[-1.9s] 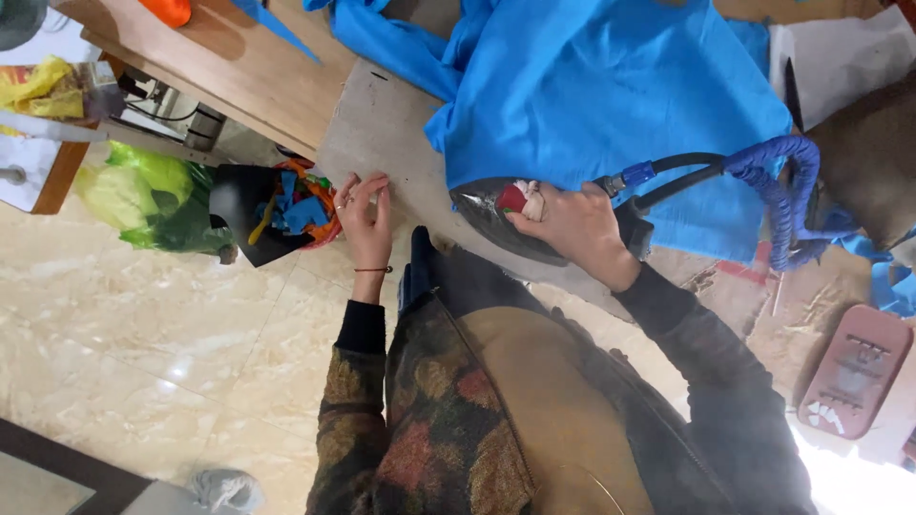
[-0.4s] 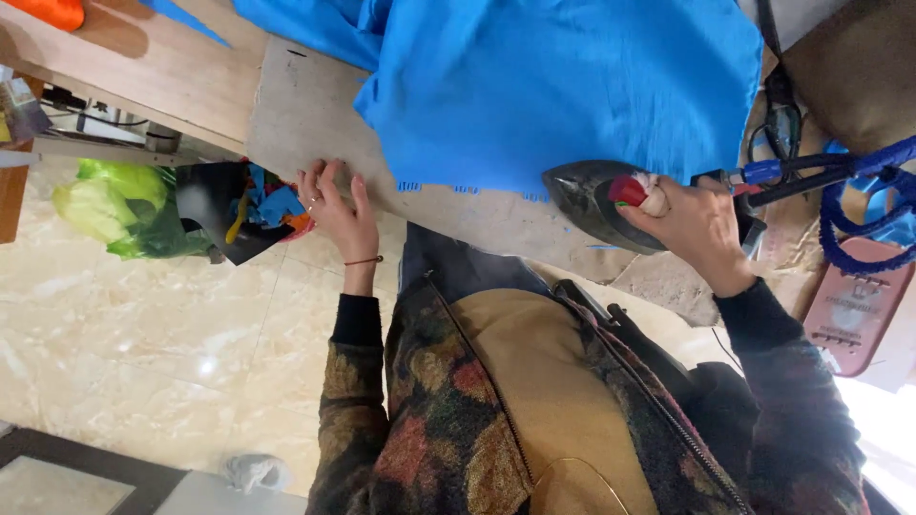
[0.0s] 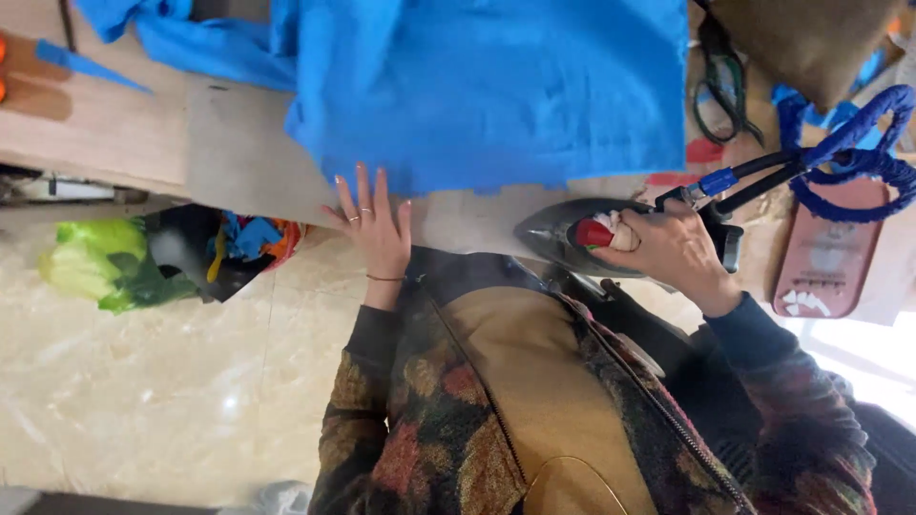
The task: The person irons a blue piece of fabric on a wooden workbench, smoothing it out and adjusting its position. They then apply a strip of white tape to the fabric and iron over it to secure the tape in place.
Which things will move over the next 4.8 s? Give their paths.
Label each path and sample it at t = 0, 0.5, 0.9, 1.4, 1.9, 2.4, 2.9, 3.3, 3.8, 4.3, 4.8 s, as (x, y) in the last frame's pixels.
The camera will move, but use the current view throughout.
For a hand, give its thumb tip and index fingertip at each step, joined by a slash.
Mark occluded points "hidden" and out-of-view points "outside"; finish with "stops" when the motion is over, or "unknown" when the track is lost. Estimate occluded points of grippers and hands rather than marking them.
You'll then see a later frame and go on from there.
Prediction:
steam iron with red handle: (604, 236) (649, 204) (620, 165) (633, 164) (653, 199) (838, 245) (862, 245) (830, 242) stops
blue fabric garment: (472, 86) (472, 86) (472, 86) (472, 86) (472, 86) (472, 86) (472, 86) (472, 86) (463, 81) (443, 42) (367, 3)
left hand: (411, 203)/(382, 171) (420, 202)/(392, 166) (404, 197)/(363, 167) (370, 190)/(322, 173) (367, 188)/(318, 175) (352, 202)/(316, 186) (339, 205)/(322, 188) (334, 203)/(347, 176) (331, 183)/(343, 167) (305, 127)/(309, 125) outside
right hand: (594, 249)/(625, 227) (647, 217)/(688, 198) (608, 171)/(645, 152) (631, 174)/(667, 156) (657, 230)/(675, 190) (839, 245)/(878, 236) (850, 224)/outside (654, 180)/(652, 148) (667, 164)/(661, 147) (733, 126)/(737, 123) (697, 163)/(700, 163)

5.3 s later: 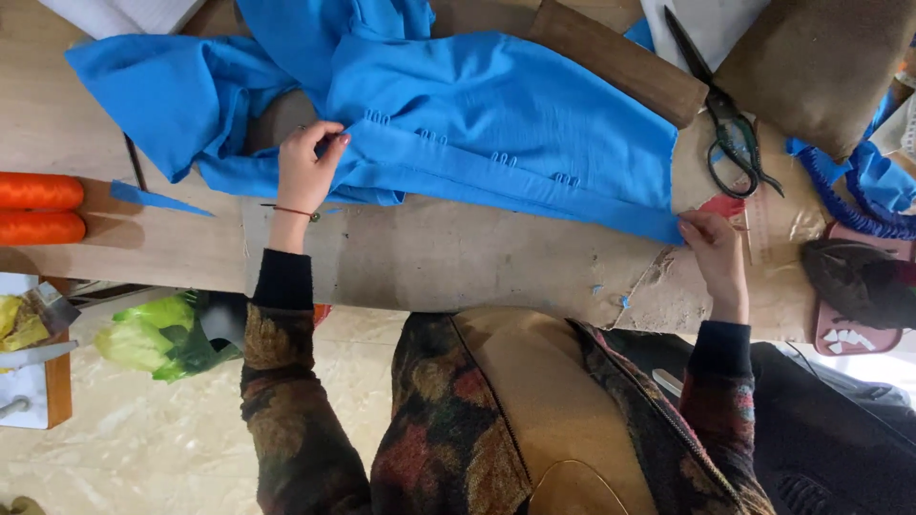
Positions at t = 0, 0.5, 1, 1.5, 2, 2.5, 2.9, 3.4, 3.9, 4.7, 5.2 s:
blue fabric garment: (422, 112) (434, 107) (424, 103) (414, 106) (414, 108) (422, 108) (422, 106) (379, 175) (355, 177) (393, 208) (389, 174)
left hand: (350, 134)/(345, 130) (357, 134)/(347, 127) (348, 128)/(337, 126) (354, 125)/(356, 122) (457, 176)/(455, 172) (479, 179)/(474, 175) (465, 178)/(464, 174) (127, 278)/(146, 252) outside (457, 97)/(440, 49) (351, 43)/(341, 69)
right hand: (680, 220)/(682, 214) (672, 224)/(680, 216) (686, 217)/(697, 212) (687, 218)/(692, 215) (634, 192)/(658, 160) (587, 157)/(598, 158) (575, 191)/(597, 156) (472, 286)/(464, 258) (514, 268)/(514, 264) (556, 254)/(581, 214) (635, 229)/(631, 221)

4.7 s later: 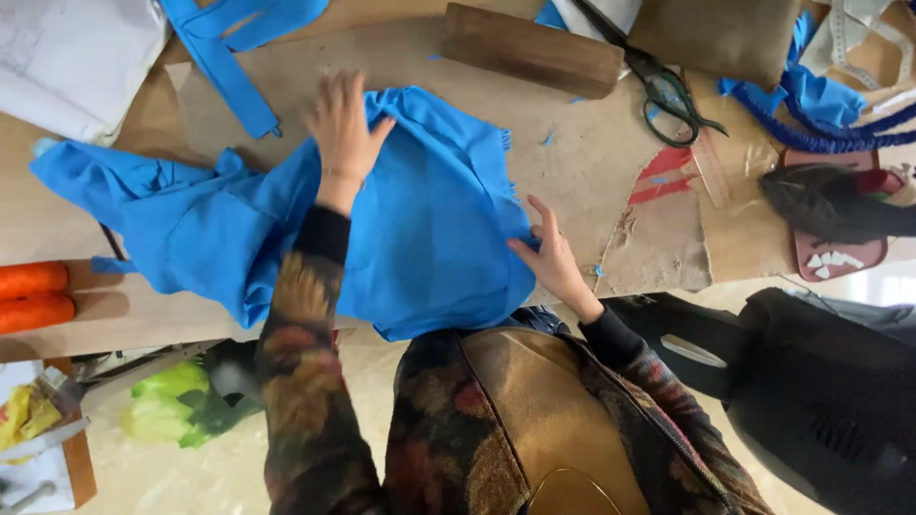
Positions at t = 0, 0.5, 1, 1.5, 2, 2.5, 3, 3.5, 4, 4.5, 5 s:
blue fabric garment: (351, 229) (339, 198) (336, 194) (331, 208) (365, 206) (359, 204) (355, 204) (368, 216) (368, 200) stops
left hand: (391, 114)/(362, 74) (278, 87)/(277, 113) (317, 128)/(309, 122) (450, 140)/(434, 135) (436, 91)/(424, 90) (376, 116)/(366, 112) (365, 111)/(351, 114) (382, 114)/(372, 93) (435, 169)/(420, 138) (425, 150)/(403, 102) (483, 145)/(463, 102)
right hand: (511, 240)/(527, 197) (577, 199)/(576, 193) (572, 250)/(572, 241) (596, 253)/(599, 237) (613, 229)/(619, 220) (605, 217)/(616, 216) (493, 134)/(514, 127) (441, 140)/(438, 96) (427, 157)/(419, 104) (481, 190)/(481, 135) (597, 228)/(604, 178)

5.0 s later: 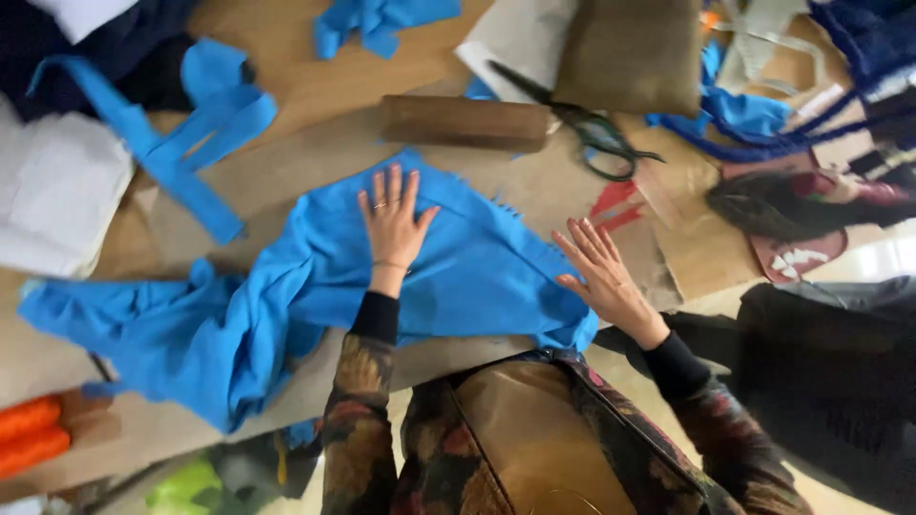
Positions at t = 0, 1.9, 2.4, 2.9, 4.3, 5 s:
roll of white tape: hidden hidden outside (463, 171) (388, 249) (382, 260)
strip of translucent white tape: hidden hidden hidden hidden (448, 218) (418, 233)
left hand: (439, 209)/(414, 172) (407, 215)/(381, 183) (379, 193)/(348, 166) (468, 201)/(457, 175) (385, 230)/(375, 218) (416, 243)/(408, 237)

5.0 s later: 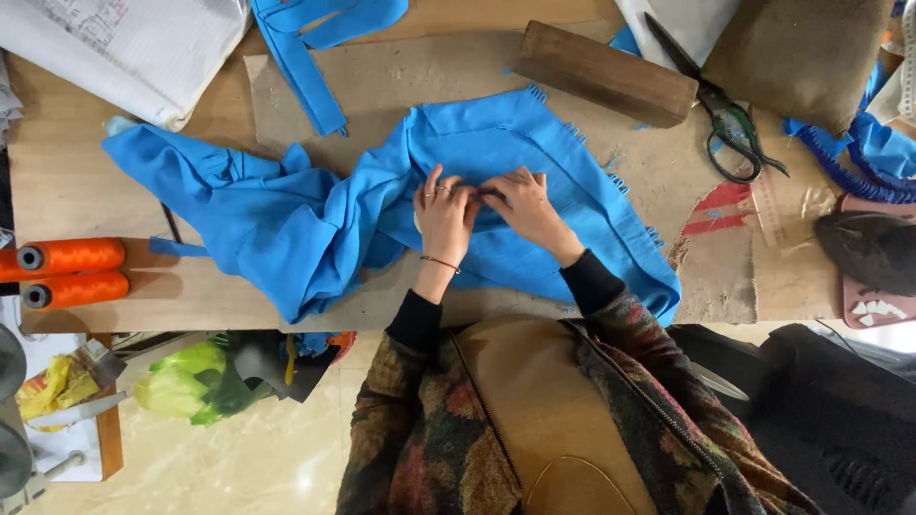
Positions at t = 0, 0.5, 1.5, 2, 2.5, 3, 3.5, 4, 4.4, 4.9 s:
strip of translucent white tape: (484, 192) (564, 140) (498, 131) (522, 162) (552, 120) (472, 131) (471, 128) (469, 134) (469, 134) hidden
left hand: (477, 202)/(471, 193) (478, 201)/(471, 204) (474, 129)/(478, 137) (514, 158)/(512, 147) (446, 114)/(447, 115) (446, 94)/(447, 94) (446, 90)/(444, 92) (445, 99)/(442, 100) (442, 104)/(439, 105) (443, 114)/(441, 111)
right hand: (484, 196)/(485, 190) (563, 147)/(559, 150) (693, 160)/(708, 148) (533, 174)/(530, 163) (551, 137)/(549, 129) (490, 139)/(479, 131) (460, 175)/(461, 142) (472, 160)/(482, 127) (445, 178)/(449, 148) (434, 174)/(436, 135)

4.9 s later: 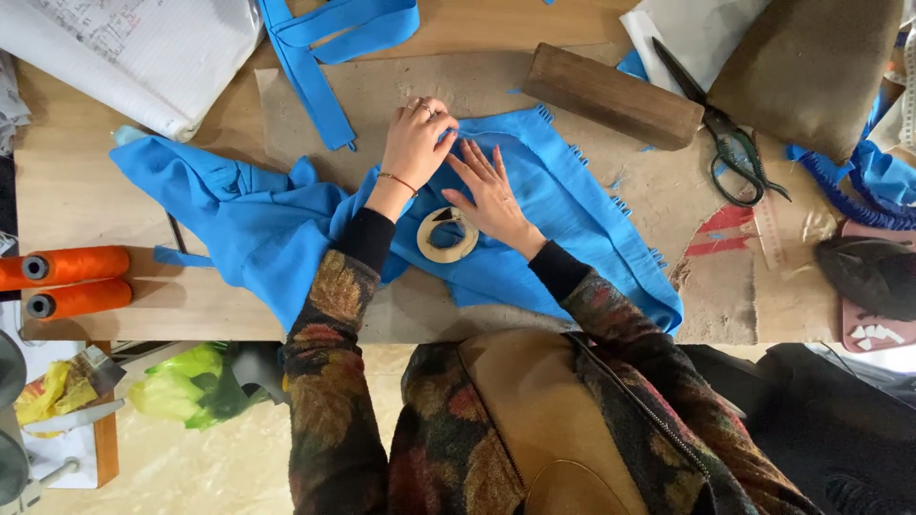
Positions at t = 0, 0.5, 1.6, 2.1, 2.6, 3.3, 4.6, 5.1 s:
blue fabric garment: (406, 229) (409, 231) (407, 227) (412, 229) (412, 229) (412, 229) (420, 222) (415, 206)
roll of white tape: (447, 235) (447, 235) (447, 235) (447, 235) (447, 235) (450, 229) (703, 222) (703, 222)
left hand: (451, 132)/(450, 129) (455, 160)/(462, 143) (502, 156)/(515, 128) (506, 167)/(520, 139) (497, 179)/(492, 129) (463, 254)/(441, 223) (462, 129)/(445, 125) (415, 94)/(404, 86)
right hand: (441, 192)/(444, 153) (524, 159)/(526, 136) (520, 145)/(528, 126) (552, 186)/(568, 145) (628, 224)/(650, 186) (606, 260)/(625, 228) (681, 283)/(689, 283) (645, 258)/(654, 267)

